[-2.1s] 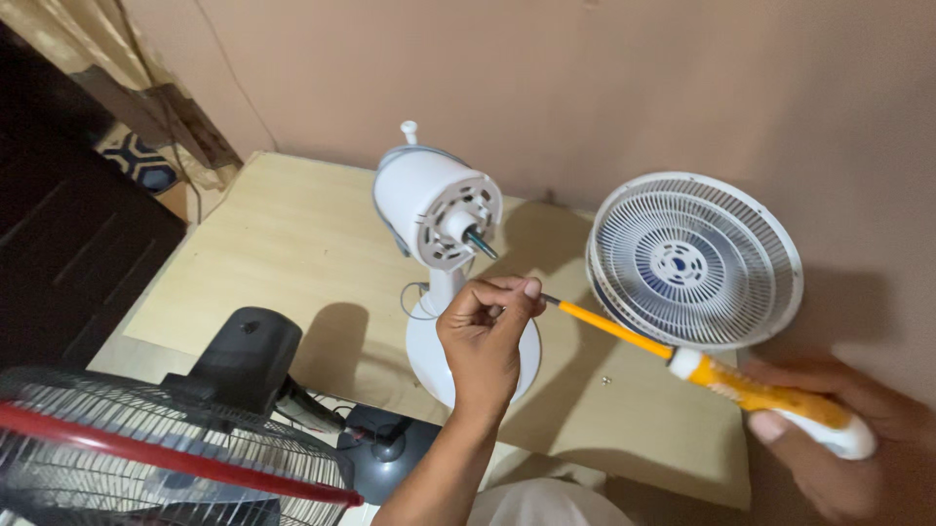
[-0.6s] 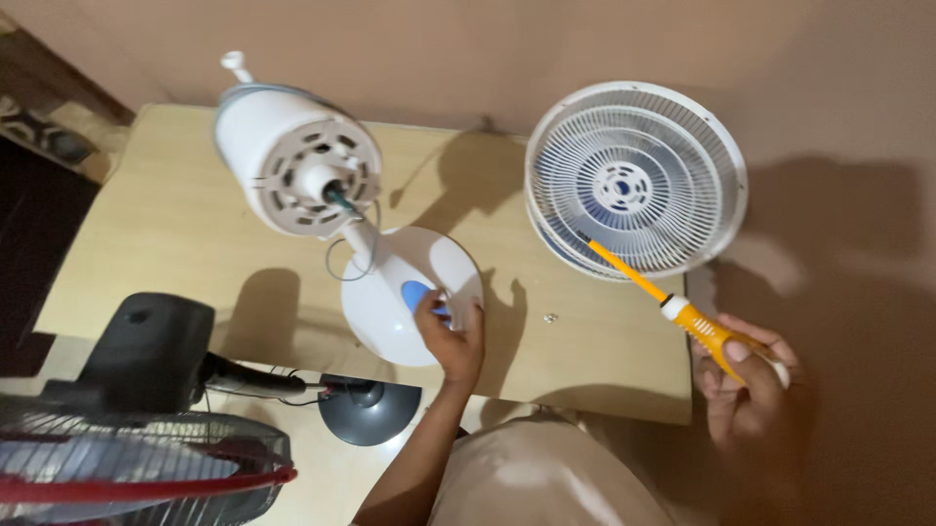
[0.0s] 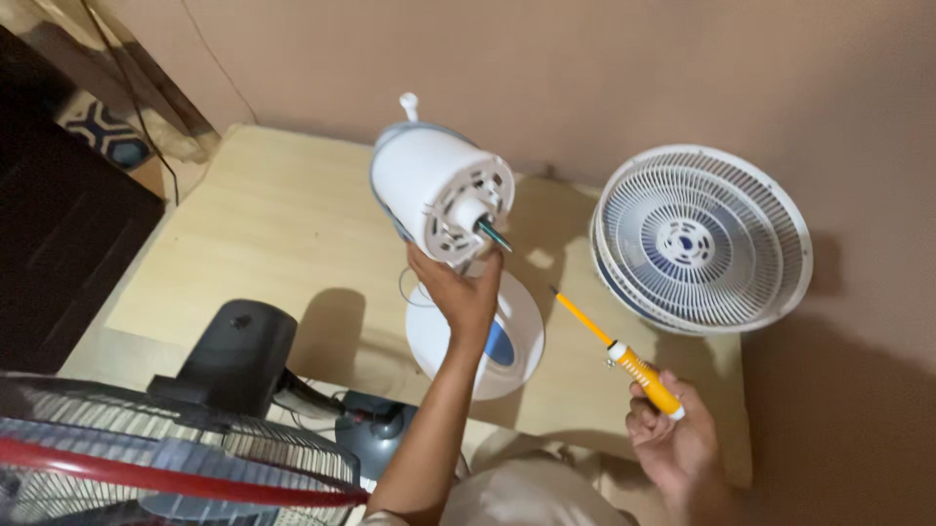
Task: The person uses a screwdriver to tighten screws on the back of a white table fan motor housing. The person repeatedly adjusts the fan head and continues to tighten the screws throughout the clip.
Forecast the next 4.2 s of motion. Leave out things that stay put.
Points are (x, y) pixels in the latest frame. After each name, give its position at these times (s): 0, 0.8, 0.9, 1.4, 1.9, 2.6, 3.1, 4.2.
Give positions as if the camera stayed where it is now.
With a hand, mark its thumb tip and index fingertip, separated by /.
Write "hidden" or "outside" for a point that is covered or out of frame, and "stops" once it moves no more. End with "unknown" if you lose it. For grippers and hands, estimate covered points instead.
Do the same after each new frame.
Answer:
orange and white screwdriver: (623, 357) (588, 331) (589, 330) (589, 319) (574, 315) (579, 310) (571, 305) (531, 292)
white table fan body: (459, 266) (463, 263) (465, 263) (448, 268) (445, 267) (466, 278) (495, 281) (449, 267)
left hand: (498, 249)/(413, 230) (477, 233)/(450, 218) (476, 239)/(454, 218) (459, 241)/(449, 229) (466, 232)/(450, 211) (519, 280)/(401, 238) (535, 226)/(396, 270) (449, 282)/(424, 231)
right hand: (672, 378)/(648, 370) (629, 339)/(607, 340) (627, 337)/(606, 337) (632, 323)/(610, 323) (619, 321)/(594, 320) (625, 317)/(600, 315) (616, 315)/(595, 313) (570, 303)/(547, 299)

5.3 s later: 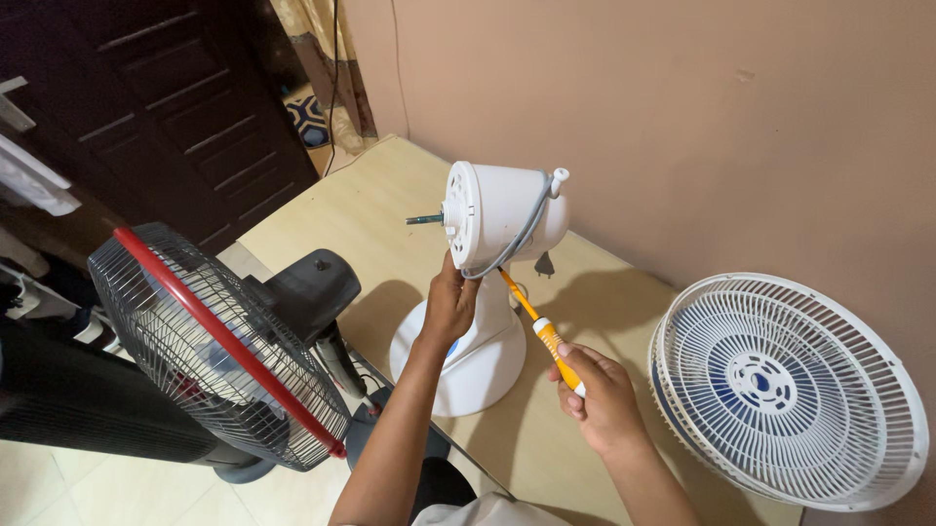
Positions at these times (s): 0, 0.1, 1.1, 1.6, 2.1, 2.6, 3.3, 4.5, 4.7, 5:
orange and white screwdriver: (544, 330) (543, 329) (550, 332) (552, 331) (548, 331) (552, 319) (526, 294) (541, 288) (555, 315) (558, 328)
white table fan body: (486, 285) (486, 284) (492, 284) (489, 284) (489, 286) (485, 285) (483, 262) (491, 266) (500, 288) (508, 293)
left hand: (476, 268)/(472, 243) (478, 266)/(470, 240) (480, 272)/(485, 260) (478, 271)/(484, 259) (477, 271)/(484, 259) (478, 268)/(480, 254) (471, 238)/(476, 230) (475, 239)/(474, 234) (486, 260)/(485, 255) (497, 263)/(494, 263)
right hand: (566, 350)/(553, 354) (565, 351)/(552, 355) (559, 365)/(564, 342) (599, 336)/(561, 347) (555, 360)/(559, 325) (593, 323)/(559, 328) (532, 330)/(528, 302) (550, 311)/(550, 285) (565, 344)/(569, 318) (562, 345)/(592, 340)

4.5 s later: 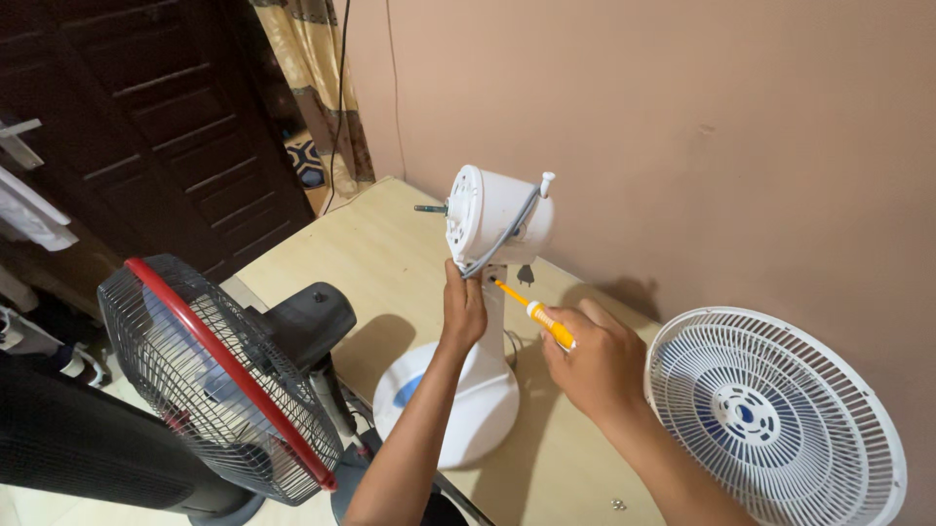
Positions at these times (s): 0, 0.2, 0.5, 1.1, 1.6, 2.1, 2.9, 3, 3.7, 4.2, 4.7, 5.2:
orange and white screwdriver: (537, 313) (550, 338) (553, 351) (552, 341) (556, 341) (561, 338) (553, 349) (551, 351) (554, 352) (556, 358) (551, 379) (587, 424)
white table fan body: (487, 295) (496, 316) (504, 320) (504, 316) (507, 316) (507, 316) (504, 318) (502, 317) (504, 316) (500, 319) (490, 333) (494, 337)
left hand: (472, 270)/(471, 265) (483, 289)/(481, 284) (494, 292)/(491, 292) (493, 283)/(491, 286) (498, 284)/(499, 286) (496, 283)/(495, 285) (489, 290)/(492, 288) (487, 290)/(489, 285) (490, 290)/(491, 287) (485, 293)/(487, 276) (478, 319)/(471, 287) (493, 326)/(472, 297)
right hand: (545, 335)/(545, 309) (559, 365)/(563, 340) (557, 366)/(584, 362) (562, 373)/(569, 337) (560, 371)/(559, 353) (570, 377)/(575, 349) (563, 384)/(569, 353) (562, 386)/(569, 357) (574, 396)/(556, 377) (572, 397)/(558, 380) (571, 414)/(556, 399) (606, 462)/(601, 444)

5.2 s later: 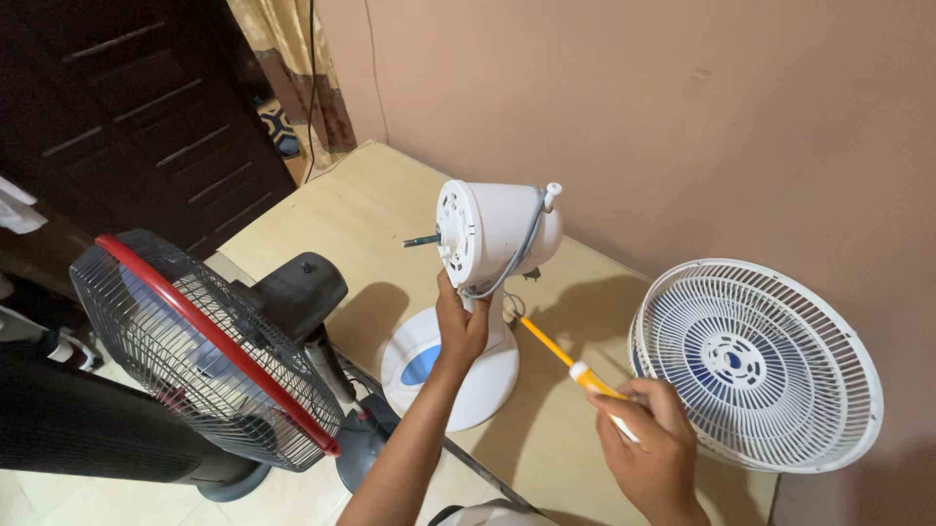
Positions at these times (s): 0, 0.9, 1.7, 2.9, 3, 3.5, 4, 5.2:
orange and white screwdriver: (582, 376) (585, 435) (536, 424) (539, 358) stops
white table fan body: (487, 297) (485, 302) (461, 309) (480, 311) (481, 309) (485, 306) stops
left hand: (486, 286)/(463, 258) (514, 275)/(485, 214) (487, 270)/(457, 209) (496, 273)/(468, 204) stops
right hand: (601, 411)/(597, 393) (604, 470)/(608, 450) (562, 453)/(551, 441) (546, 392)/(557, 367) (542, 389)/(555, 366) (530, 389)/(553, 372) (546, 372)/(539, 373) (534, 384)/(542, 371)

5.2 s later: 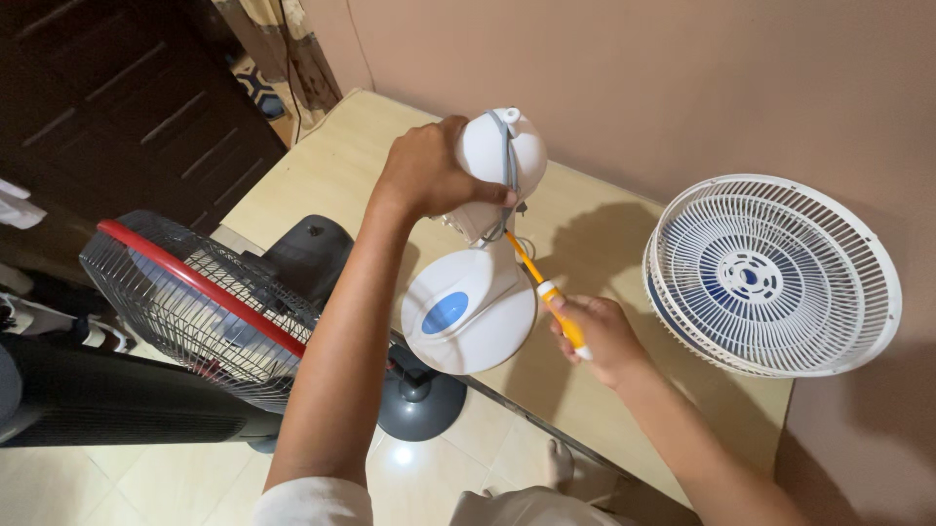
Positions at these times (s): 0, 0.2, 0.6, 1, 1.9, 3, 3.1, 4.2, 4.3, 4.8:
right hand: (551, 320)/(558, 308) (550, 318)/(550, 312) (560, 317)/(576, 296) (543, 324)/(548, 314) (559, 316)/(570, 298) (553, 301)/(562, 301) (547, 297)/(563, 321) (551, 301)/(573, 309) (547, 294)/(571, 315) (547, 303)/(573, 327)

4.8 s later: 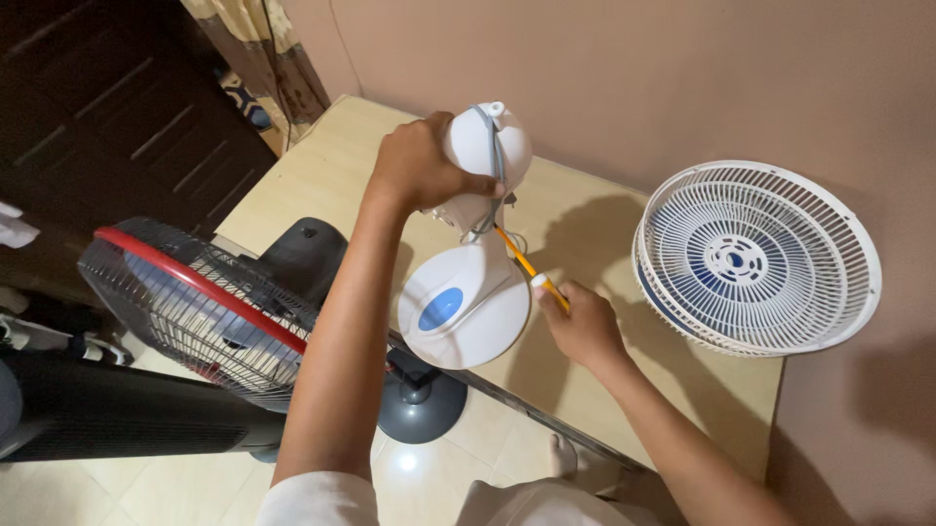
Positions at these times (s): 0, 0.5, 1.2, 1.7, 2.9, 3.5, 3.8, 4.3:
orange and white screwdriver: (540, 282) (554, 360) (580, 352) (597, 357) (674, 411) (681, 424) (673, 428) (663, 434)
white table fan body: (483, 237) (479, 243) (480, 245) (480, 245) (479, 240) (493, 238) (496, 233) (505, 238)
left hand: (496, 195)/(451, 132) (502, 192)/(451, 139) (491, 129)/(420, 74) (325, 122)/(365, 127) (501, 211)/(484, 202) (499, 224)/(483, 216) (527, 217)/(445, 207) (541, 225)/(430, 213)
right hand: (537, 291)/(564, 313) (555, 371)/(564, 393) (580, 367)/(585, 384) (598, 369)/(599, 386) (666, 421)/(661, 435) (673, 437)/(666, 449) (666, 440)/(661, 453) (657, 447)/(652, 461)

